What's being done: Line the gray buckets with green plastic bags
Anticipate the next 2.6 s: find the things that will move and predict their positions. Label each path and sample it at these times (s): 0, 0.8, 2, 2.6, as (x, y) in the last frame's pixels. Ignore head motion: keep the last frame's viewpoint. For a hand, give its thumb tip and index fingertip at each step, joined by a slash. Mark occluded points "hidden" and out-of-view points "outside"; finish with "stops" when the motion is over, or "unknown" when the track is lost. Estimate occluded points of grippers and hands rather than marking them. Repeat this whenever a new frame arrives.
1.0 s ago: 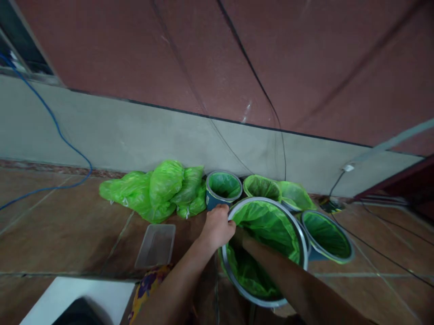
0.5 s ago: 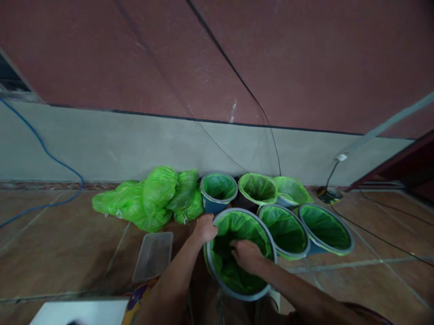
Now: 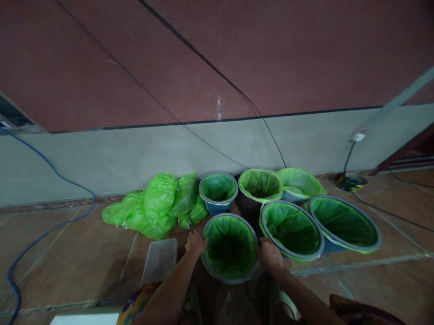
left hand: (206, 240)/(199, 234) (202, 246)/(200, 241) (204, 247)/(204, 245) (205, 243)/(199, 238)

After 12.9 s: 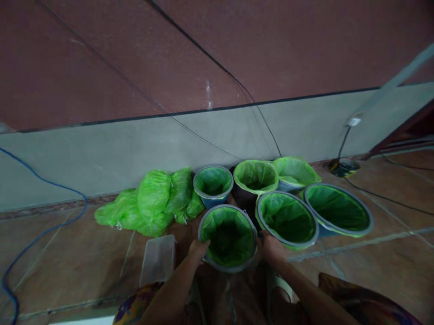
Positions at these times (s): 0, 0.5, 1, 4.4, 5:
gray bucket with green liner: (228, 240) (228, 240) (229, 232) (233, 228) (233, 228)
green plastic liner bag: (228, 237) (228, 238) (228, 229) (232, 226) (232, 226)
gray plastic rim ring: (228, 238) (228, 239) (229, 230) (233, 227) (233, 227)
lined bucket with gray rim: (287, 219) (287, 219) (287, 219) hidden (274, 226)
right hand: (259, 238)/(260, 236) (255, 240)/(257, 241) (255, 234)/(256, 234) (298, 222)/(292, 220) (293, 197)/(290, 193)

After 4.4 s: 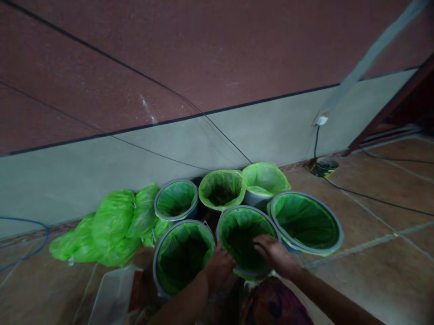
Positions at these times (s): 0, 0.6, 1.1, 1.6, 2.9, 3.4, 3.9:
right hand: (257, 246)/(253, 242) (258, 212)/(256, 207) (272, 219)/(274, 225) (269, 212)/(274, 217) unknown

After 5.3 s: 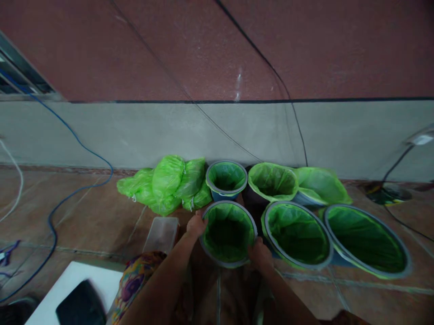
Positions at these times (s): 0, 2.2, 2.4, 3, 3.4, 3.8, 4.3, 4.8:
gray plastic rim ring: (228, 234) (263, 193) stops
left hand: (205, 221)/(200, 215) (216, 265)/(220, 272) (216, 258)/(219, 263) unknown
right hand: (252, 243)/(256, 242) (260, 247)/(262, 250) (267, 247)/(265, 249) (253, 247)/(258, 245) unknown

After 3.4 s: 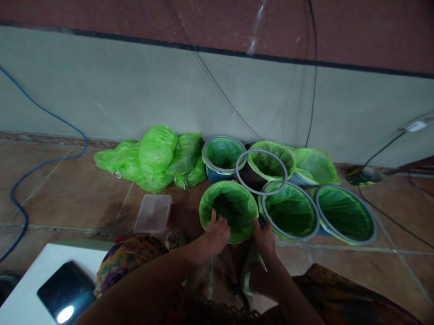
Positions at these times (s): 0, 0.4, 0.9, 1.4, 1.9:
left hand: (225, 236)/(225, 232) (233, 246)/(232, 245) (228, 243)/(225, 242) (231, 250)/(228, 246) (231, 251)/(229, 247)

